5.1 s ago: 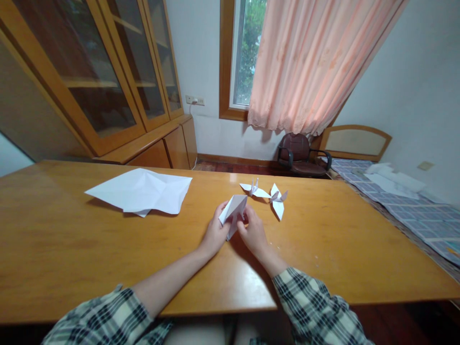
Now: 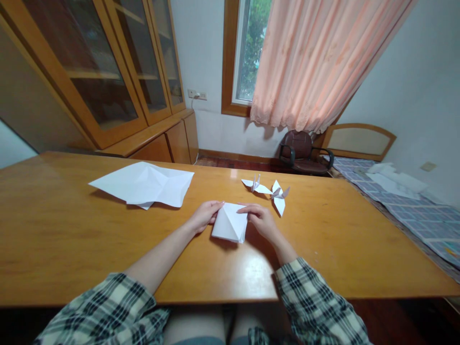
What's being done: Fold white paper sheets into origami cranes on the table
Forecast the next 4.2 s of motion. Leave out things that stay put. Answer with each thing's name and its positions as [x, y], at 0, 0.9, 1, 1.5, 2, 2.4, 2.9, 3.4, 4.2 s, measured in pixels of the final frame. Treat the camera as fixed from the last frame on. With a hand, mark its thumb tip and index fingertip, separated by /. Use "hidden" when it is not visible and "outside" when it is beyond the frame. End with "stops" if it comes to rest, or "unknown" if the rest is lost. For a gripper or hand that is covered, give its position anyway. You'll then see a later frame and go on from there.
partly folded white paper: [231, 222] [232, 230] [233, 231] [234, 237] [234, 237] [235, 228] [230, 221] [232, 214] [241, 229]
left hand: [227, 203]/[226, 209] [233, 211]/[229, 213] [234, 212]/[230, 213] [236, 215]/[232, 219] [232, 209]/[229, 219] [231, 207]/[229, 215] [227, 203]/[224, 210] [228, 205]/[227, 210] [234, 214]/[228, 225]
right hand: [251, 216]/[238, 212] [240, 211]/[238, 216] [238, 213]/[239, 221] [237, 213]/[237, 219] [236, 215]/[238, 221] [242, 210]/[245, 217] [241, 210]/[244, 217] [246, 205]/[247, 215] [247, 206]/[245, 211]

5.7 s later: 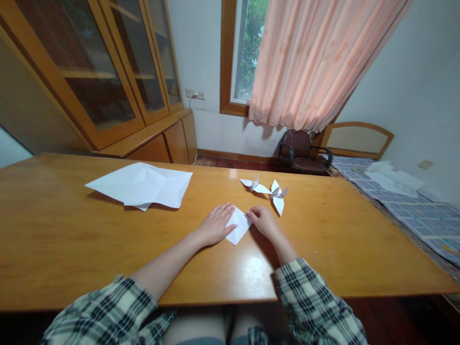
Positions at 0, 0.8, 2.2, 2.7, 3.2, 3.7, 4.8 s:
left hand: [236, 225]/[236, 208] [238, 236]/[236, 208] [231, 226]/[239, 222] [230, 229]/[234, 225] [225, 231]/[229, 225] [235, 224]/[229, 223] [233, 225]/[228, 228]
right hand: [249, 212]/[248, 216] [249, 216]/[250, 223] [250, 225]/[245, 225] [242, 220]/[245, 222] [240, 216]/[244, 220] stops

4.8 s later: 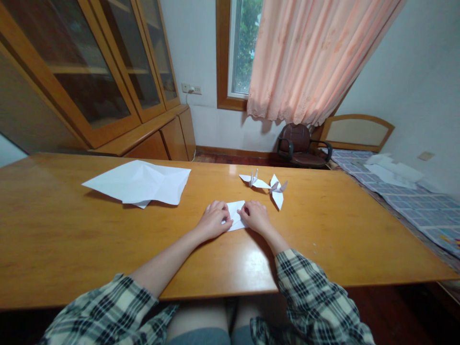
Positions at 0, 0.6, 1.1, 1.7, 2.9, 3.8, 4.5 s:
left hand: [232, 220]/[228, 224] [229, 222]/[230, 220] [225, 222]/[234, 220] [221, 226]/[232, 222] [229, 230]/[229, 220] [227, 225]/[223, 225] [231, 225]/[227, 224]
right hand: [239, 210]/[244, 213] [239, 211]/[244, 213] [239, 211]/[244, 212] [240, 211]/[243, 212] [239, 210]/[243, 212] [244, 226]/[243, 222] [236, 221]/[237, 222]

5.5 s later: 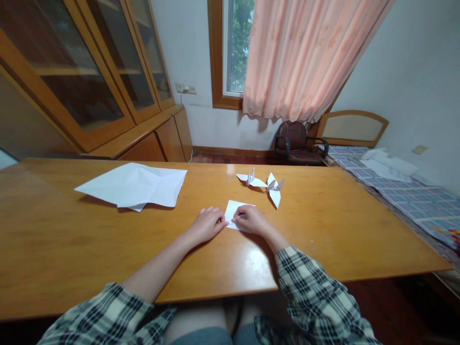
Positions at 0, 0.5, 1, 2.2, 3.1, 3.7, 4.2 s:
left hand: [228, 222]/[223, 224] [223, 223]/[223, 223] [232, 220]/[230, 218] [234, 225]/[237, 218] stops
right hand: [235, 219]/[235, 221] [234, 220]/[235, 221] [236, 219]/[235, 220] [241, 206]/[245, 209] [241, 209]/[248, 208] [237, 216]/[249, 209] [247, 208]/[254, 206]

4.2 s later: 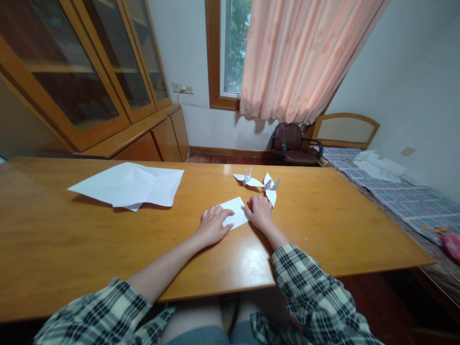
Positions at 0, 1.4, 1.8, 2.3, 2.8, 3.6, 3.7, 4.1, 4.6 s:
left hand: [231, 225]/[233, 215] [227, 217]/[227, 216] [208, 218]/[222, 212] [216, 217]/[221, 215] [223, 209]/[221, 210] stops
right hand: [244, 206]/[250, 204] [234, 214]/[231, 208] [234, 213]/[231, 208] [236, 212]/[231, 209] [235, 216]/[231, 214] [242, 222]/[239, 223] [242, 222]/[239, 223] [239, 220]/[238, 224] [232, 223]/[236, 216]

